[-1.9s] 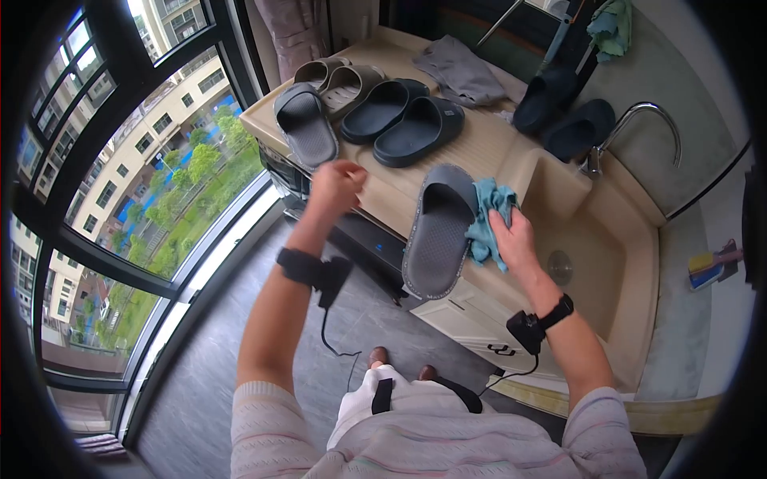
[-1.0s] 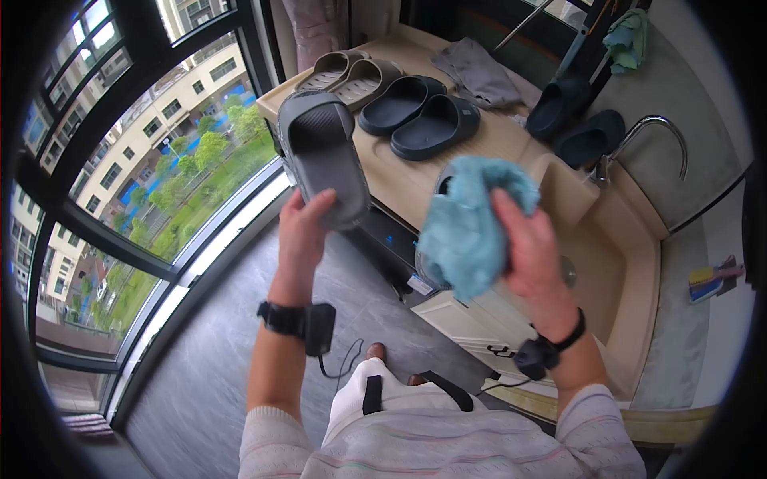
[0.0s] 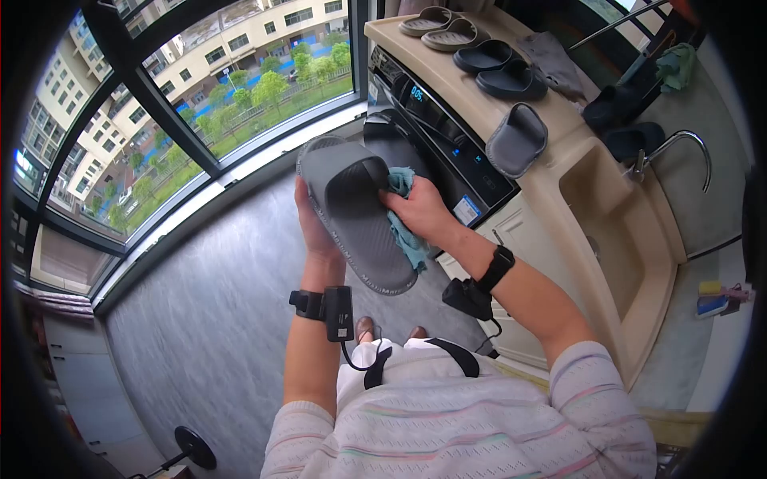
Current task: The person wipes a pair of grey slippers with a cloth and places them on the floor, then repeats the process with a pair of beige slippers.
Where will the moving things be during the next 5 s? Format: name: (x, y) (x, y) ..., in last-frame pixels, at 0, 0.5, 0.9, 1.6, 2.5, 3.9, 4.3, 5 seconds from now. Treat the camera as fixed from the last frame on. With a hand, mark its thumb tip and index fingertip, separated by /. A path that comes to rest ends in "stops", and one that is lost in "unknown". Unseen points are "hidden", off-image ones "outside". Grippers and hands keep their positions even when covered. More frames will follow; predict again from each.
teal cleaning cloth: (404, 216) (341, 193) (387, 226) (383, 233) (388, 190) (390, 257) (419, 271) (383, 246)
grey slipper: (356, 213) (315, 206) (343, 226) (305, 206) (349, 191) (368, 250) (368, 251) (357, 232)
left hand: (299, 180)/(341, 162) (276, 174)/(306, 156) (319, 182)/(348, 176) (263, 168)/(306, 152) (367, 212)/(328, 175) (361, 276)/(356, 237) (351, 279)/(360, 227) (353, 261)/(348, 207)
right hand: (380, 191)/(379, 190) (331, 217)/(347, 208) (327, 191)/(324, 185) (381, 205)/(388, 206) (420, 170)/(401, 161) (366, 230)/(362, 217) (400, 213)/(406, 221) (377, 221)/(378, 210)

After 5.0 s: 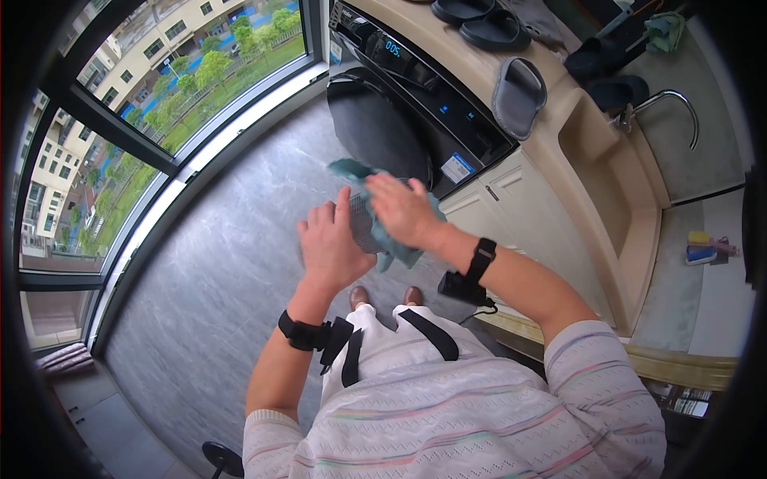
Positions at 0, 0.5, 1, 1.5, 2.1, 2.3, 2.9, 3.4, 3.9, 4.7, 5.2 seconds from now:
teal cleaning cloth: (389, 228) (421, 223) (411, 204) (337, 204) (331, 185) (313, 210) (316, 217) (380, 136) (506, 210) (545, 215) (541, 210)
grey slipper: (363, 222) (377, 222) (380, 239) (343, 204) (325, 189) (308, 181) (326, 180) (376, 163) (431, 96) (526, 76) (518, 74)
grey slipper: (519, 97) (519, 97) (519, 97) (519, 97) (519, 97) (519, 97) (519, 97) (519, 97) (519, 97) (544, 133) (534, 131)
left hand: (361, 253)/(345, 192) (361, 266)/(340, 201) (355, 234)/(392, 249) (305, 206)/(336, 200) (298, 184)/(333, 175) (289, 185)/(320, 182) (296, 183)/(343, 178) (351, 171)/(392, 175) (426, 87)/(436, 106) (539, 100)/(511, 72) (551, 101)/(529, 88)
right hand: (378, 202)/(376, 187) (408, 154)/(418, 163) (375, 133)/(390, 142) (337, 240)/(339, 235) (342, 189)/(343, 184) (321, 233)/(330, 217) (327, 230)/(330, 221) (389, 151)/(395, 148) (504, 164)/(491, 173) (551, 171)/(536, 172) (547, 165)/(533, 168)

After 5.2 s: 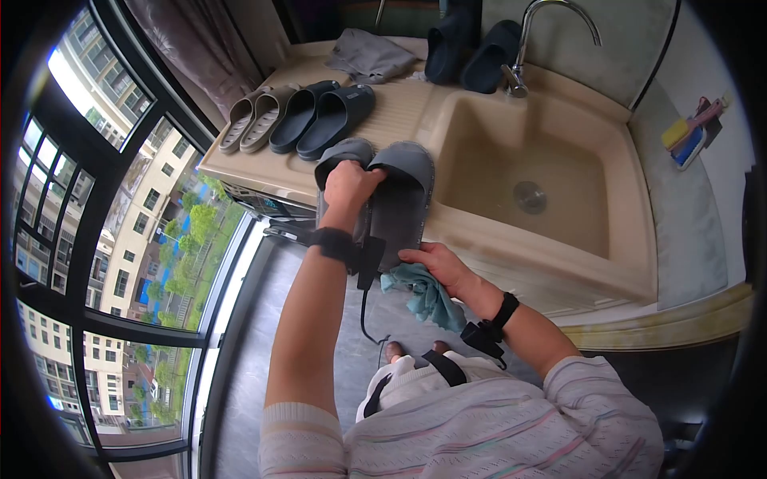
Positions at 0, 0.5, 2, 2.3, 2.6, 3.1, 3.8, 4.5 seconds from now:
teal cleaning cloth: (424, 295) (433, 304) (262, 357) (244, 348) (232, 324) (239, 308) (246, 325) (250, 325)
grey slipper: (339, 177) (333, 168) (169, 316) (168, 323) (168, 325) (185, 350) (203, 342) (212, 341)
grey slipper: (399, 206) (390, 193) (210, 300) (199, 308) (192, 312) (202, 340) (216, 334) (224, 335)
left hand: (384, 174)/(364, 174) (348, 191)/(350, 190) (195, 311)/(200, 311) (192, 318)/(196, 318) (192, 324)/(193, 324) (209, 355)/(209, 355) (223, 347)/(223, 346) (231, 348)/(231, 348)
right hand: (403, 252)/(398, 259) (400, 265)/(398, 266) (242, 341)/(245, 341) (227, 338)/(231, 339) (218, 317)/(225, 317) (228, 304)/(237, 306) (244, 318)/(249, 322) (249, 318)/(254, 323)

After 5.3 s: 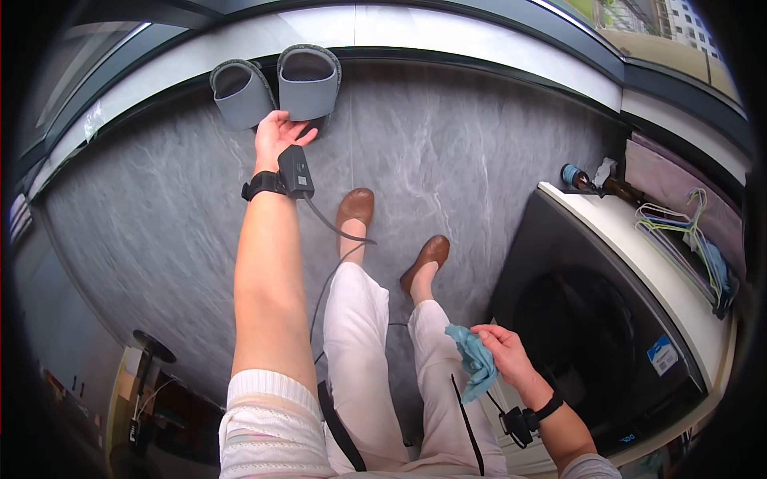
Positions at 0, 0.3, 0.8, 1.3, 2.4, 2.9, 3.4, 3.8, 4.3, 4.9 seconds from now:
teal cleaning cloth: (473, 362) (471, 362) (505, 360) (646, 399) outside outside (645, 440) (634, 451) (629, 438) (631, 434)
left hand: (288, 115)/(295, 108) (285, 108)/(297, 102) (386, 168)/(383, 153) (635, 411)/(631, 394) outside (636, 477)/(640, 471) (630, 457)/(635, 454) stops
right hand: (482, 332)/(471, 331) (479, 334)/(468, 334) (524, 343)/(511, 340) (651, 407)/(650, 395) outside outside (644, 441)/(650, 435) (630, 454)/(633, 449) (641, 440)/(632, 438) (639, 439)/(637, 437)

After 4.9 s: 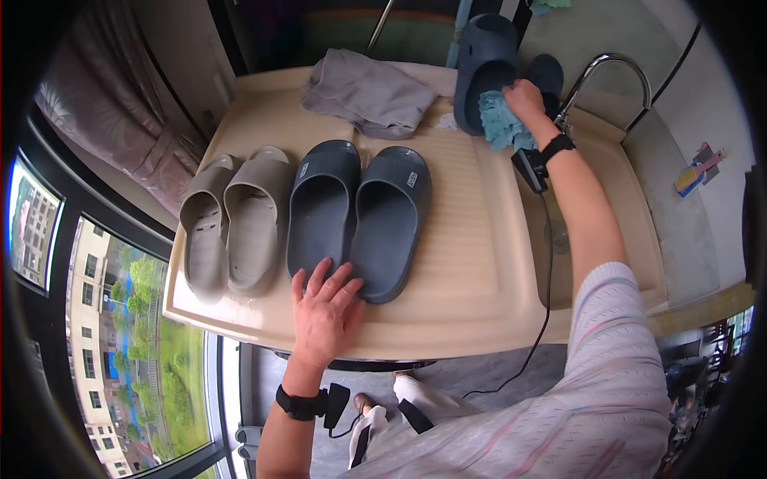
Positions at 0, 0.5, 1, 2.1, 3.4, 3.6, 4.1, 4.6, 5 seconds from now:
teal cleaning cloth: (503, 122) (312, 366) (210, 420) (214, 411) (278, 451) (220, 443) (272, 430) (250, 414) (261, 424)
dark blue slipper with side holes: (485, 72) (225, 333) (203, 417) (262, 431) (208, 425) (202, 414) (220, 430) (237, 424) (212, 408)
left hand: (356, 306)/(358, 283) (178, 355)/(210, 314) (186, 419)/(197, 401) (260, 440)/(261, 418) (198, 430)/(199, 414) (215, 425)/(206, 412) (200, 439)/(207, 418) (222, 432)/(225, 421) (226, 428)/(202, 409)
right hand: (508, 89)/(515, 90) (268, 337)/(276, 323) (220, 436)/(214, 423) (224, 419)/(212, 411) (281, 451)/(282, 445) (240, 463)/(235, 458) (265, 425)/(260, 420) (252, 420)/(244, 410) (278, 443)/(263, 436)

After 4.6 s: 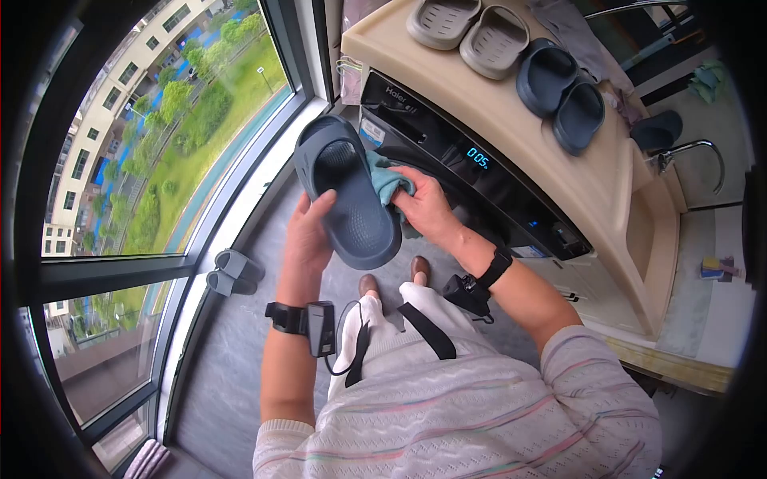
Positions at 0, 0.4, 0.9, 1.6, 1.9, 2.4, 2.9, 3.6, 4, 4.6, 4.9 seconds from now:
teal cleaning cloth: (388, 182) (374, 208) (374, 149) (397, 163) (451, 171) (671, 166) (654, 122) (695, 191) (680, 281) (683, 323) (660, 306)
dark blue slipper with side holes: (348, 192) (313, 162) (358, 201) (381, 226) (408, 220) (557, 190) (612, 185) (602, 186) stops
dark blue slipper with side holes: (656, 132) (656, 132) (656, 132) (656, 132) (656, 132) (656, 132) (661, 125) (673, 152) (649, 218) (627, 255) (625, 256)
left hand: (326, 189)/(332, 180) (322, 192)/(297, 158) (356, 213)/(360, 201) (373, 246)/(361, 195) (394, 248)/(392, 191) (548, 222)/(554, 156) (625, 196)/(607, 146) (647, 240)/(653, 218) (660, 297)/(656, 240) (653, 324)/(652, 291) (639, 329)/(637, 298)
right hand: (385, 190)/(380, 174) (378, 243)/(363, 226) (378, 154)/(377, 130) (403, 168)/(393, 149) (464, 172)/(460, 153) (684, 156)/(677, 151) (669, 120)/(663, 114) (712, 182)/(703, 172) (696, 279)/(690, 256) (696, 318)/(696, 304) (653, 315)/(662, 308)

